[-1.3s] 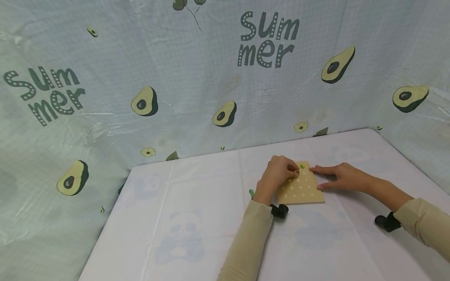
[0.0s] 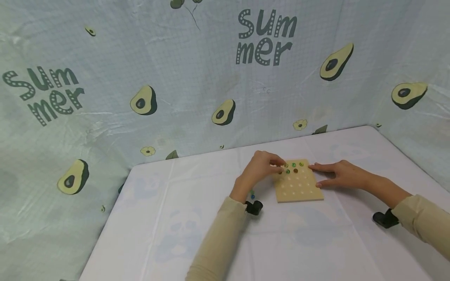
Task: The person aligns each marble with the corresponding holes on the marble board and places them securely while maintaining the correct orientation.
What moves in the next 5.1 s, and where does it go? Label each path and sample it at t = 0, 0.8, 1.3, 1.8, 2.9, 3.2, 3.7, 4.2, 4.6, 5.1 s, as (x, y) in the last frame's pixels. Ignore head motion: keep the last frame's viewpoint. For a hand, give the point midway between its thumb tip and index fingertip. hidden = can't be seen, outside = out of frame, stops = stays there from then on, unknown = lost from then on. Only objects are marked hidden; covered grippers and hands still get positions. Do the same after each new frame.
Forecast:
green glass marble: (250, 189) (250, 189) (251, 190) (251, 189) (251, 183) (250, 183) (251, 181) (253, 180) (258, 177) (265, 176)
left hand: (281, 168) (247, 188) (248, 190) (248, 191) (247, 184) (247, 184) (248, 182) (250, 181) (254, 179) (262, 178)

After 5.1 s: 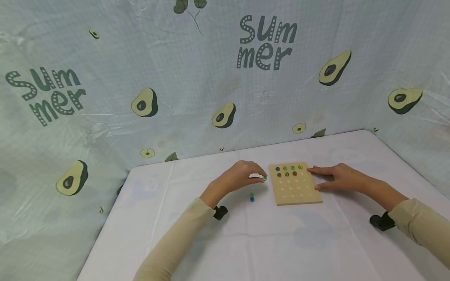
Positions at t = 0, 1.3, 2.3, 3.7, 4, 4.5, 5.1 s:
green glass marble: (265, 178) (269, 177) (275, 175) (298, 163) (300, 164) hidden hidden
left hand: (262, 180) (265, 180) (272, 178) (295, 164) (296, 165) (301, 173) (301, 172)

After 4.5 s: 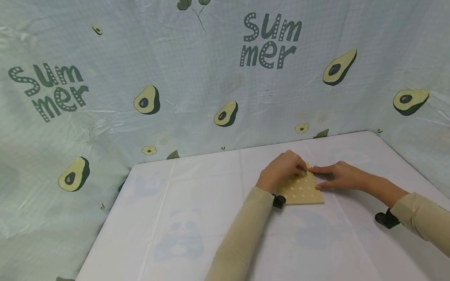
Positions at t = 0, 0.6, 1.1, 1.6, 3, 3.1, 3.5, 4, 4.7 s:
left hand: (303, 173) (303, 173) (303, 172) (265, 169) (250, 195) (250, 195) (250, 193) (253, 189) (250, 189)

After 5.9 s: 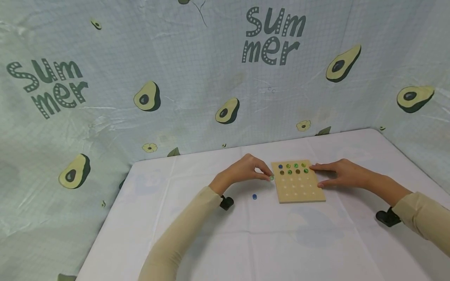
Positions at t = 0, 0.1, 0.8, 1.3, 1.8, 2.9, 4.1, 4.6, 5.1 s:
green glass marble: (272, 177) (272, 177) (276, 174) (279, 177) (281, 177) stops
left hand: (267, 179) (269, 178) (274, 174) (277, 177) (279, 178) (280, 179) (260, 173) (250, 189) (251, 196)

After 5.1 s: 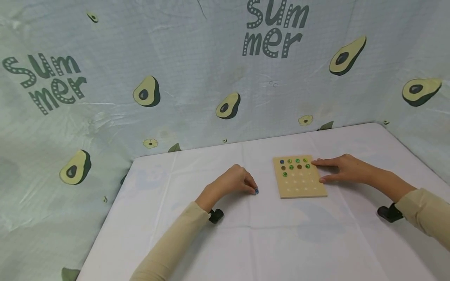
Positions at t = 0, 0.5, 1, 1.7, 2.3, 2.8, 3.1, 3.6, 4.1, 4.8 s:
blue glass marble: (257, 191) (257, 192) (257, 191) (258, 175) (258, 170) (261, 169) (263, 168) (272, 166) (276, 166) (281, 165)
left hand: (253, 192) (253, 193) (254, 192) (254, 177) (255, 171) (258, 170) (260, 169) (269, 167) (273, 167) (277, 167)

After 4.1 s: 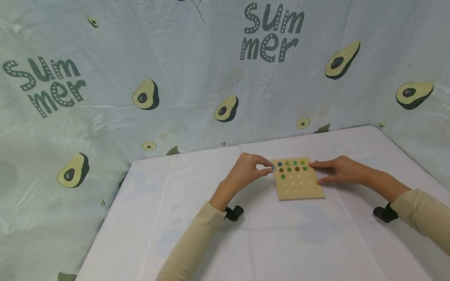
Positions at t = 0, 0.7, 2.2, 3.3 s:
blue glass marble: (274, 168) (279, 167) (288, 169) (290, 174)
left hand: (271, 169) (275, 169) (285, 171) (287, 175)

